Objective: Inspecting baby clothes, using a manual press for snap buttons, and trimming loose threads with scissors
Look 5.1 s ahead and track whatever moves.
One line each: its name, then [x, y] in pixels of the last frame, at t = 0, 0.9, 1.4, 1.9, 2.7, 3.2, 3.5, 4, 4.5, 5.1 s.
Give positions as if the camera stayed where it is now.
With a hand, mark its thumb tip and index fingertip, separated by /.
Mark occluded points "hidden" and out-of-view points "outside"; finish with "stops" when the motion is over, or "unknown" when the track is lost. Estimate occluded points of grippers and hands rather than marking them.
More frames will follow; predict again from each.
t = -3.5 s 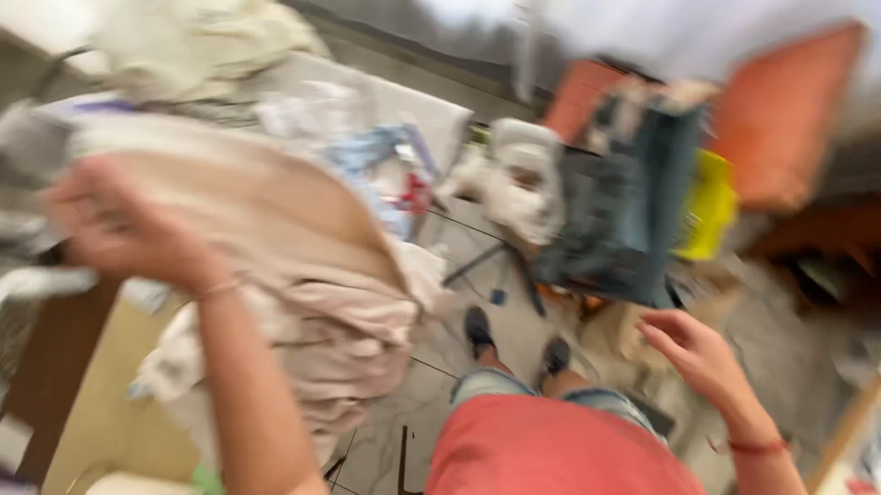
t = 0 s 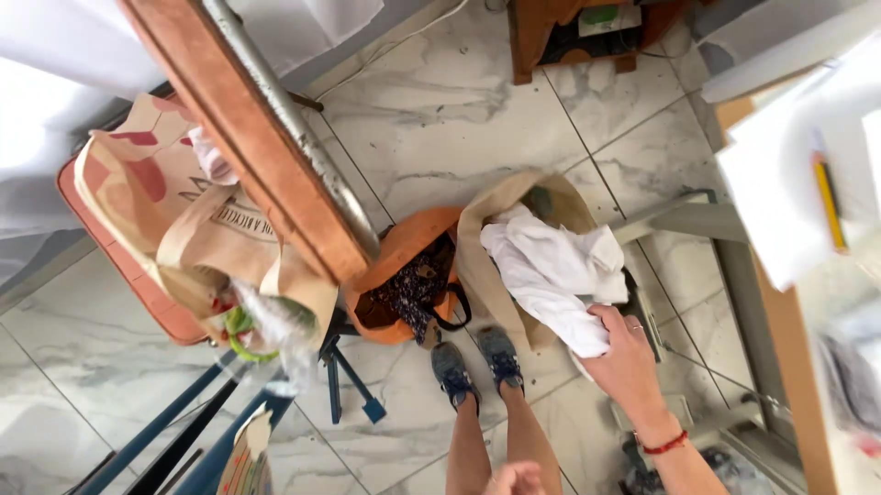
bunch of white baby shirts with blue pockets: [551, 272] hidden hidden outside hidden hidden hidden hidden hidden hidden
white baby shirt with blue striped pocket: hidden [500, 243] [509, 234] [483, 449] outside outside outside outside outside outside
right hand: [574, 347]/[590, 314] [535, 356]/[536, 351] [537, 305]/[537, 295] [510, 420]/[498, 433] unknown

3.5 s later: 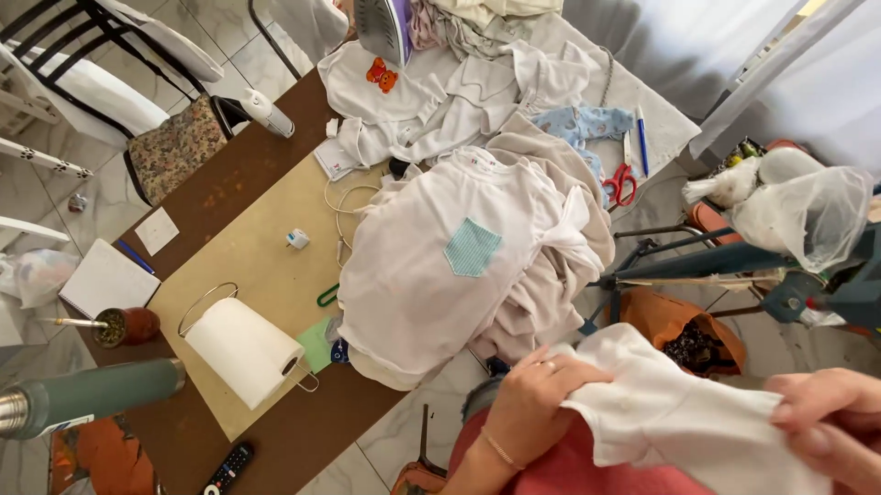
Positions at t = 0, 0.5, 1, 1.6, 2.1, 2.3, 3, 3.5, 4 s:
white baby shirt with blue striped pocket: [674, 419] [485, 272] [499, 274] [487, 273] [499, 280] [512, 285] [527, 282] [557, 274] [795, 403]
left hand: [576, 399]/[606, 372] [429, 224]/[411, 210] [512, 221]/[498, 208] [496, 241]/[480, 229] [526, 240]/[505, 222] [543, 241]/[528, 234] [533, 218]/[531, 243] [580, 294]/[585, 294] [833, 460]/[793, 444]
right hand: [798, 419]/[797, 411] [642, 229]/[626, 206] [584, 219]/[584, 209] [532, 212]/[529, 200] [551, 249]/[554, 239] [557, 255]/[567, 249] [596, 271]/[582, 253] [624, 277]/[613, 272] outside/[879, 458]

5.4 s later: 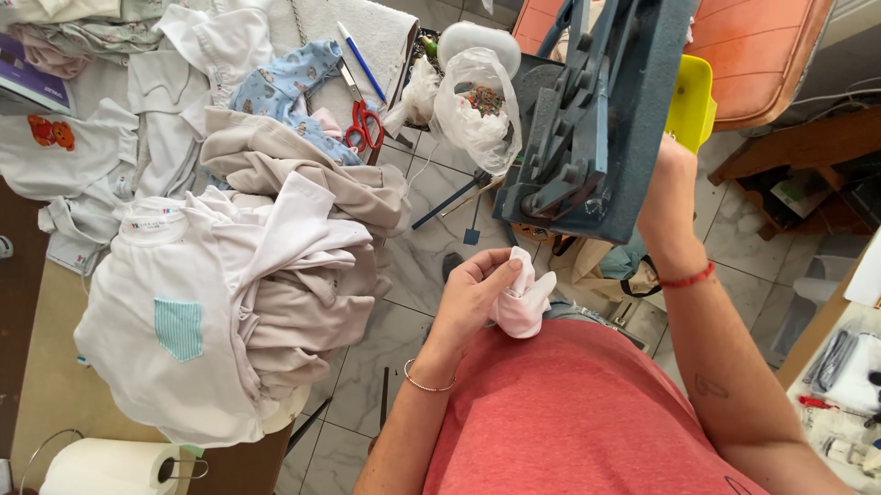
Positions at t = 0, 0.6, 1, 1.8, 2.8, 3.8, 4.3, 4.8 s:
white baby shirt with blue striped pocket: [520, 300] [495, 282] [509, 283] [507, 289] [502, 284] [487, 246] [499, 260] [509, 264]
left hand: [520, 259]/[521, 251] [501, 251]/[503, 246] [507, 249]/[512, 249] [508, 254]/[512, 250] [505, 250]/[512, 246] [506, 257]/[504, 255] [501, 269]/[510, 280] [506, 241]/[507, 243]
right hand: [576, 218]/[574, 189] [548, 218]/[534, 189] [657, 141]/[662, 137] [654, 138]/[658, 132] [524, 218]/[521, 195] [531, 254]/[533, 248] [536, 261]/[538, 256] [527, 234]/[522, 237]

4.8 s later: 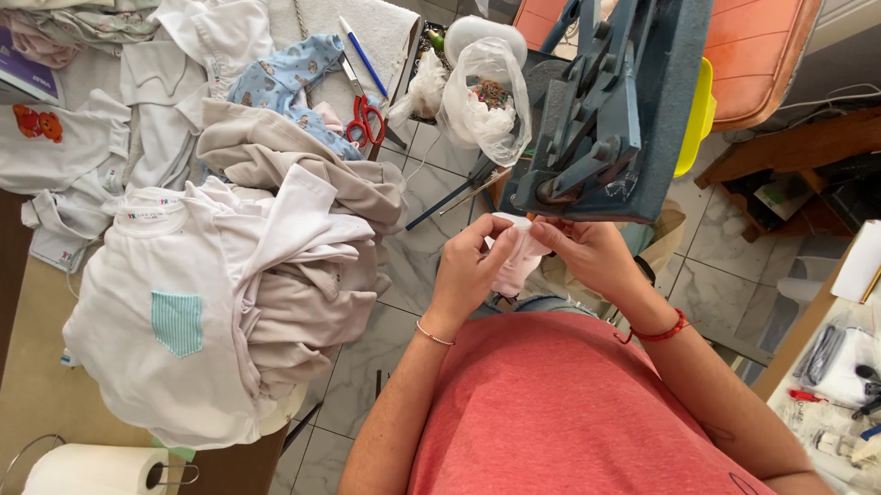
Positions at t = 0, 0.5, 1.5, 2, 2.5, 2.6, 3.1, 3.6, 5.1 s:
white baby shirt with blue striped pocket: [516, 254] [507, 231] [476, 217] [475, 214] [525, 258] [521, 245] [524, 267] [523, 265] [507, 268]
left hand: [515, 230]/[515, 233] [500, 194]/[501, 201] [487, 191]/[487, 199] [490, 217]/[473, 207] [501, 243]/[509, 254] [523, 259]/[530, 266] [527, 275]/[532, 279] [523, 257]/[528, 265] [505, 237]/[514, 241]
right hand: [534, 225]/[529, 228] [552, 198]/[538, 183] [560, 219]/[549, 198] [526, 227]/[524, 218] [588, 196]/[595, 198] [636, 142]/[651, 148] [563, 167]/[559, 160] [557, 190]/[545, 167] [536, 176]/[537, 181]

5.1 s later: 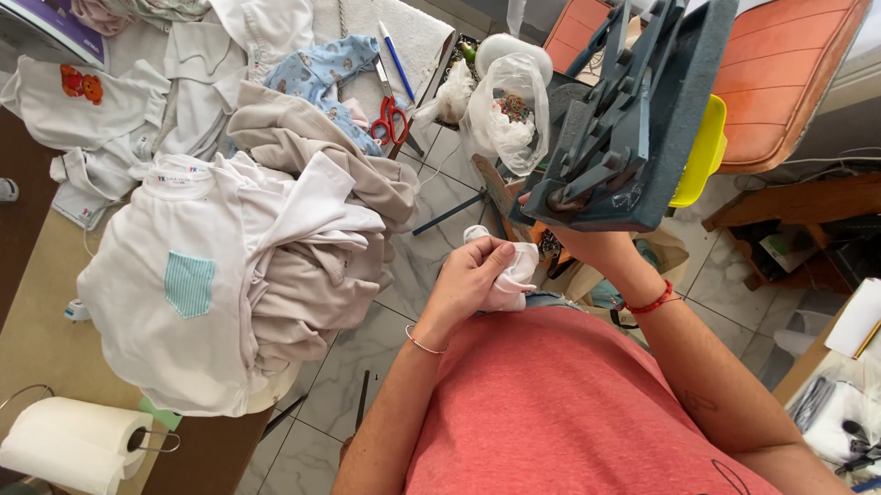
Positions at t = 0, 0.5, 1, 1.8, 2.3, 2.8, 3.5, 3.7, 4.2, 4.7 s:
white baby shirt with blue striped pocket: [509, 275] [516, 267] [528, 253] [520, 236] [508, 231] [479, 218] [527, 310] [535, 309] [525, 300] [533, 297]
left hand: [511, 245]/[519, 250] [517, 243]/[526, 248] [518, 218]/[522, 223] [513, 202]/[507, 216] [506, 203]/[504, 215] [510, 210]/[508, 219] [532, 283]/[530, 282] [541, 304]/[543, 306] [553, 318]/[549, 321] [562, 329]/[546, 323]
right hand: [548, 190]/[548, 195] [539, 250]/[526, 245] [551, 222]/[538, 207] [563, 216]/[551, 197] [567, 217]/[562, 199] [549, 225]/[556, 212] [553, 329]/[544, 313] [560, 318]/[561, 307] [556, 319]/[551, 308] [571, 314]/[562, 326]

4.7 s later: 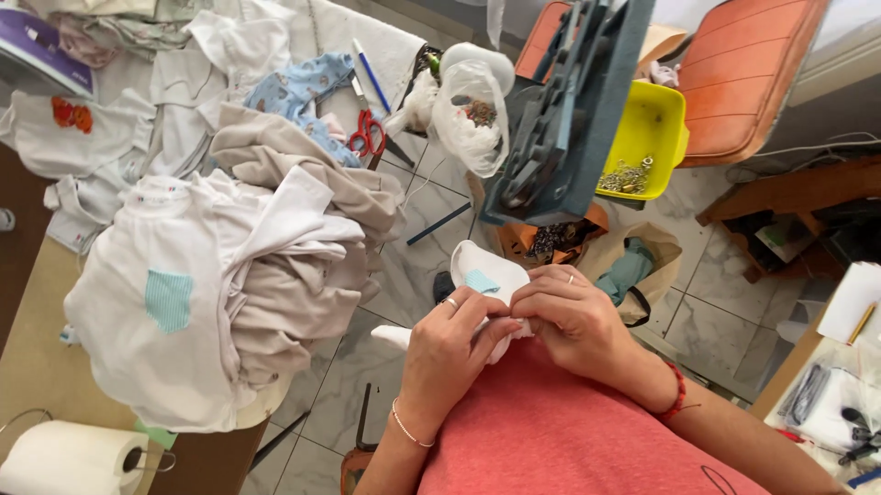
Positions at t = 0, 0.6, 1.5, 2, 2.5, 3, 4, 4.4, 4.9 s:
white baby shirt with blue striped pocket: [489, 292] [499, 292] [482, 292] [486, 282] [490, 274] [480, 274] [482, 280] [532, 348] [532, 363]
left hand: [516, 322]/[502, 316] [530, 319]/[517, 320] [510, 312]/[494, 318] [515, 306]/[499, 312] [519, 301]/[504, 306] [512, 300]/[497, 304] [503, 300]/[492, 305] [469, 327]/[443, 359] [474, 312]/[469, 320]
right hand: [527, 307]/[518, 319] [607, 146]/[610, 142] [566, 136]/[571, 137] [522, 217]/[520, 206] [619, 165]/[621, 163] [611, 156]/[611, 150] [523, 301]/[504, 269] [562, 329]/[590, 350] [551, 303]/[565, 324]

